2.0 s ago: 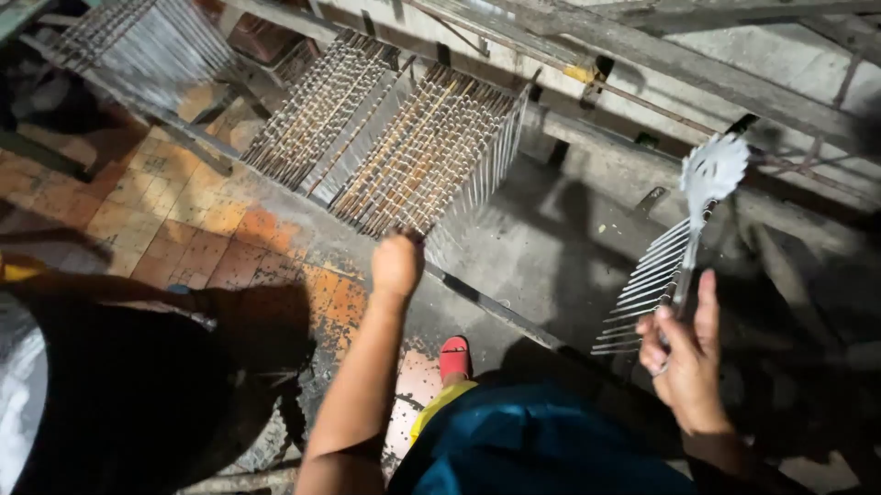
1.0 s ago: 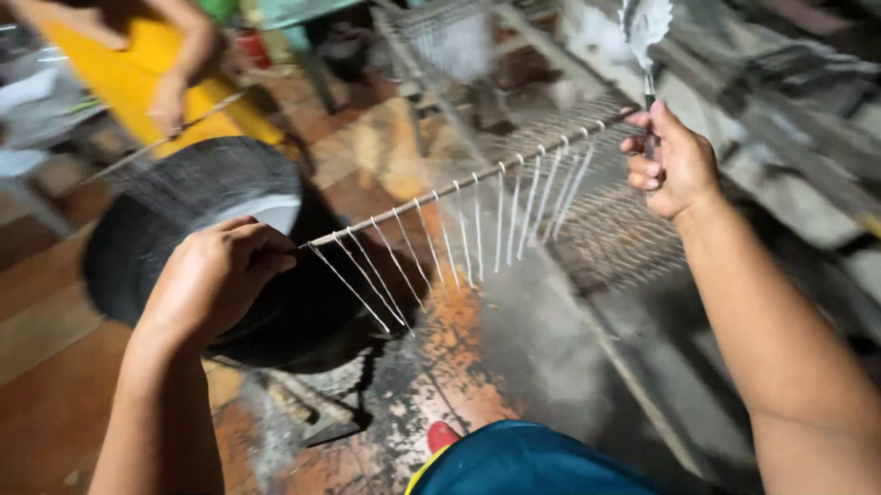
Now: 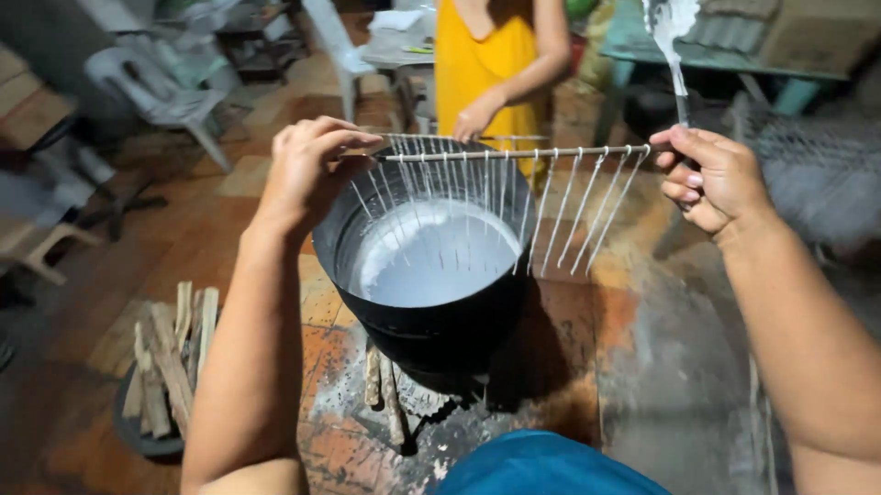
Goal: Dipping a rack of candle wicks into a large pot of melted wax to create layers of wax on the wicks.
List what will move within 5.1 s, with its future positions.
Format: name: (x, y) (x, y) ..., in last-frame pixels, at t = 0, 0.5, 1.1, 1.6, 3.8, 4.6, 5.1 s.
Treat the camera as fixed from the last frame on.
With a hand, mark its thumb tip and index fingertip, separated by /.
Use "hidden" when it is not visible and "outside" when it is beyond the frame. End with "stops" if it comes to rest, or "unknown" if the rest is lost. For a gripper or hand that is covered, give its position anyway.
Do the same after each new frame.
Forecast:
wooden rod with hanging candle wicks: (507, 154) (504, 136) (382, 114) (366, 133) hidden hidden (353, 145)
wax-coated slotted spoon: (679, 83) (633, 58) (540, 43) (500, 46) (502, 255) (468, 260) (445, 264)
left hand: (368, 167)/(377, 142) (390, 154)/(383, 126) (475, 136)/(465, 139) (450, 152)/(442, 152) unknown
right hand: (673, 133)/(656, 140) (627, 100)/(615, 108) (524, 95)/(513, 98) (492, 97)/(482, 103) (517, 262)/(523, 267) (525, 246)/(527, 254) (474, 269)/(455, 268)

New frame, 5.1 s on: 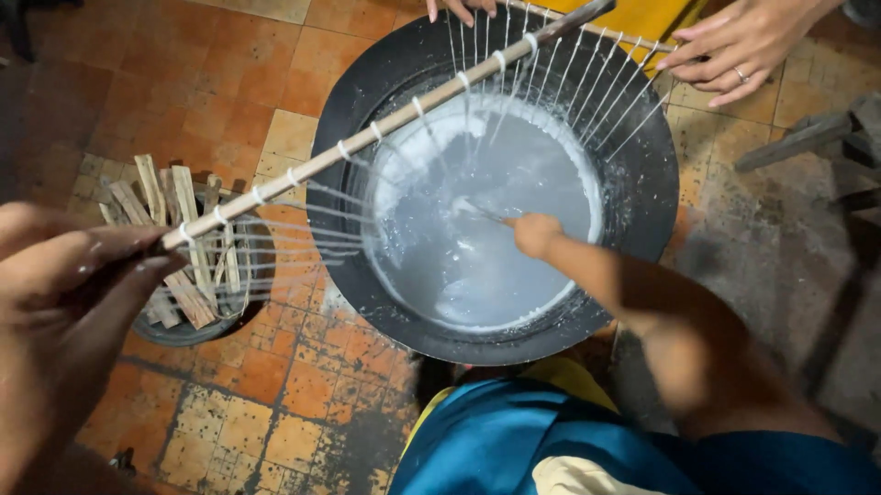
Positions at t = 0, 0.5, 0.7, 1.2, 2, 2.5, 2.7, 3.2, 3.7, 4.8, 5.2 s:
wooden rod with hanging candle wicks: (374, 133) (409, 125) (398, 139) (393, 139) (387, 152) (524, 51) outside outside outside (740, 242) (638, 171)
wax-coated slotted spoon: (489, 214) (498, 241) (502, 252) (547, 260) (446, 229) (580, 292) (586, 291) (748, 301) outside outside outside
left hand: (179, 255)/(158, 222) (198, 234)/(173, 210) (209, 239)/(186, 215) (202, 230)/(178, 205) (212, 247)/(188, 230) (272, 204)/(247, 194) (360, 190)/(332, 159) (573, 170)/(554, 151) (682, 320)/(699, 295) (758, 282)/(719, 264) (444, 269)/(420, 249)
right hand: (530, 233)/(501, 219) (591, 249)/(593, 259) (536, 250)/(521, 252) (567, 243)/(562, 249) (484, 246)/(465, 236) (636, 360)/(618, 328) (638, 354)/(622, 326) (757, 384)/(733, 374) outside outside outside

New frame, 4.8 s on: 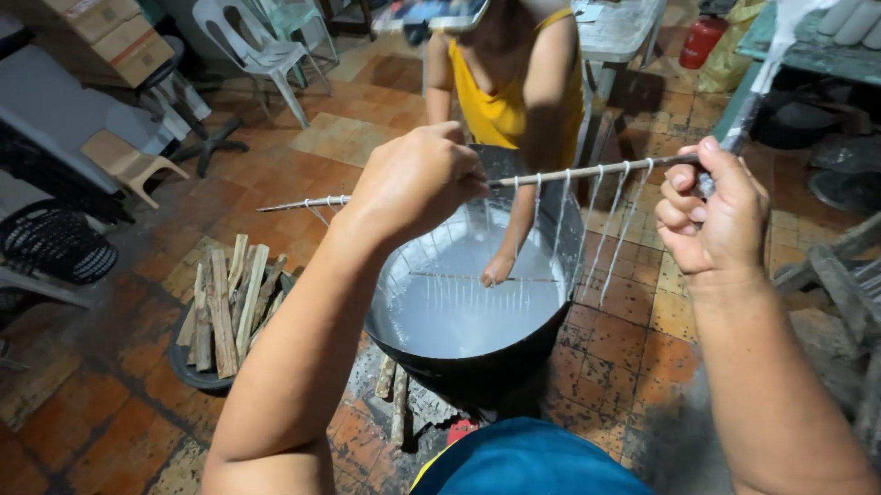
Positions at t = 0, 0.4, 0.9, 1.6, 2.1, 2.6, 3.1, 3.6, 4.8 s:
wooden rod with hanging candle wicks: (496, 183) (480, 176) (489, 171) (493, 248) (492, 276) (493, 279) (482, 265) (486, 258) (385, 126)
wax-coated slotted spoon: (761, 83) (714, 87) (684, 87) (742, 262) (647, 288) (622, 300) (620, 302) (619, 299) (619, 336)
left hand: (487, 187)/(478, 185) (346, 146)/(340, 138) (355, 197)/(349, 169) (428, 261)/(424, 262) (449, 299)/(446, 298) (456, 306)/(455, 306) (447, 291)/(443, 293) (444, 280)/(442, 281) (321, 152)/(311, 146)
right hand: (702, 145)/(688, 155) (669, 138)/(657, 148) (645, 136)/(637, 148) (683, 296)/(676, 299) (573, 323)/(563, 320) (538, 319)/(532, 323) (540, 322)/(537, 320) (539, 320)/(533, 320) (675, 407)/(663, 386)

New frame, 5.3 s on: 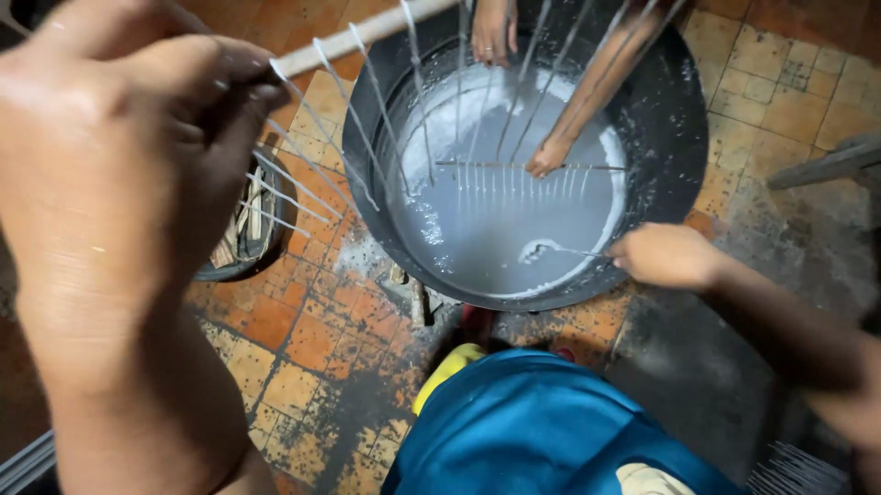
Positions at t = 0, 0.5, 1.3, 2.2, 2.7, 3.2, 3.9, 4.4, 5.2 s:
wooden rod with hanging candle wicks: (385, 25) (420, 26) outside (541, 178) (524, 183) (524, 187) (534, 166) (592, 93) (549, 22)
wax-coated slotted spoon: (571, 252) (493, 269) (525, 237) (585, 287) (554, 270) (546, 259) (623, 267) (625, 240) hidden
left hand: (285, 81)/(261, 60) (284, 84)/(269, 84) (325, 53)/(314, 39) (467, 191)/(466, 190) (470, 197)/(468, 197) (470, 199)/(468, 202) (465, 178)/(464, 179) (443, 128)/(441, 127) (363, 78)/(359, 79)
right hand: (618, 256)/(611, 257) (519, 273)/(518, 279) (549, 300)/(553, 252) (644, 343)/(625, 320) (593, 347)/(587, 311) (577, 329)/(575, 299) (668, 337)/(658, 306) (676, 270)/(658, 269) (604, 184)/(593, 187)

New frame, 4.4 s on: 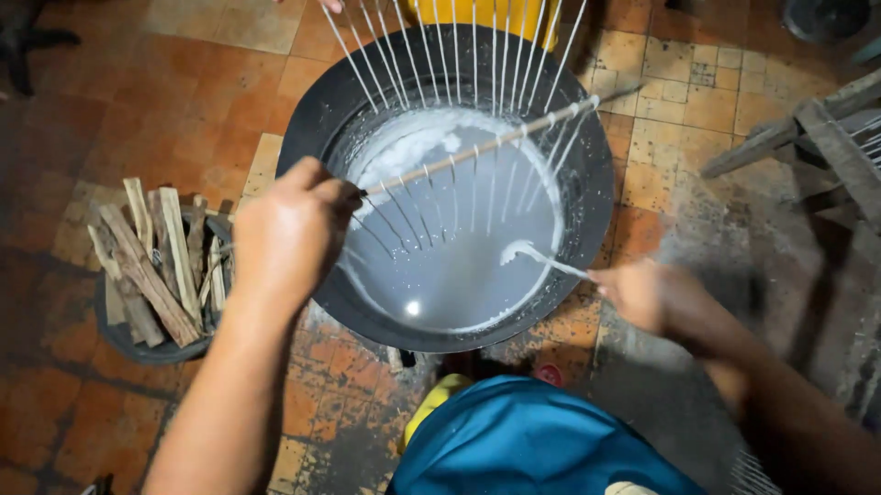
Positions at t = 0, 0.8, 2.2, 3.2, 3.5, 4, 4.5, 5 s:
wooden rod with hanging candle wicks: (482, 147) (414, 103) (402, 97) (462, 89) (499, 84) (525, 91) (483, 170) (471, 210)
wax-coated slotted spoon: (557, 265) hidden (514, 261) (476, 307) (502, 324) (539, 318) (612, 327) (604, 318)
left hand: (351, 199)/(350, 198) (249, 178)/(247, 179) (257, 151)/(253, 151) (324, 145)/(313, 140) (348, 152)/(346, 139) (367, 188)/(359, 172) (388, 229)/(375, 219) (413, 239)/(414, 238)
right hand: (606, 287)/(593, 287) (544, 206)/(536, 209) (543, 259)/(533, 259) (539, 347)/(516, 320) (571, 375)/(551, 346) (598, 378)/(575, 363) (676, 412)/(640, 390) (653, 399)/(625, 378)

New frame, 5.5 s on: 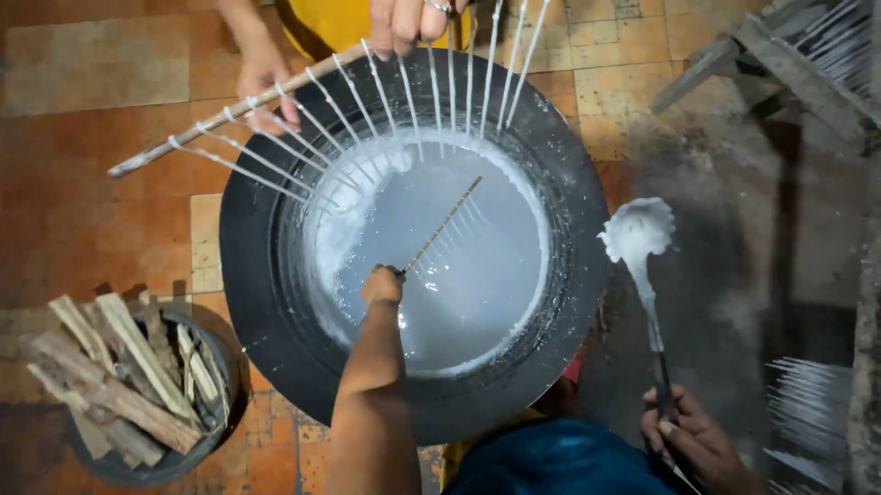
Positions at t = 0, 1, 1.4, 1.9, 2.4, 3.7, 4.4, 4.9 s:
wooden rod with hanging candle wicks: (440, 228) (441, 232) (460, 238) (545, 278) (583, 394) (492, 391) (466, 270) (439, 233)
wax-coated slotted spoon: (651, 319) (714, 244) (745, 164) outside outside (857, 116) (704, 196) (631, 252)
left hand: (404, 274)/(403, 273) (398, 283)/(393, 279) (382, 315)/(377, 309) (362, 438)/(346, 418) outside (398, 457)/(391, 441) (415, 318)/(412, 314) (409, 275)/(404, 276)
right hand: (663, 418)/(646, 400) (677, 354)/(683, 347) (688, 260)/(682, 249) (774, 185)/(837, 176) (791, 261)/outside (696, 259)/(780, 261) (620, 301)/(641, 309) (575, 323)/(574, 331)

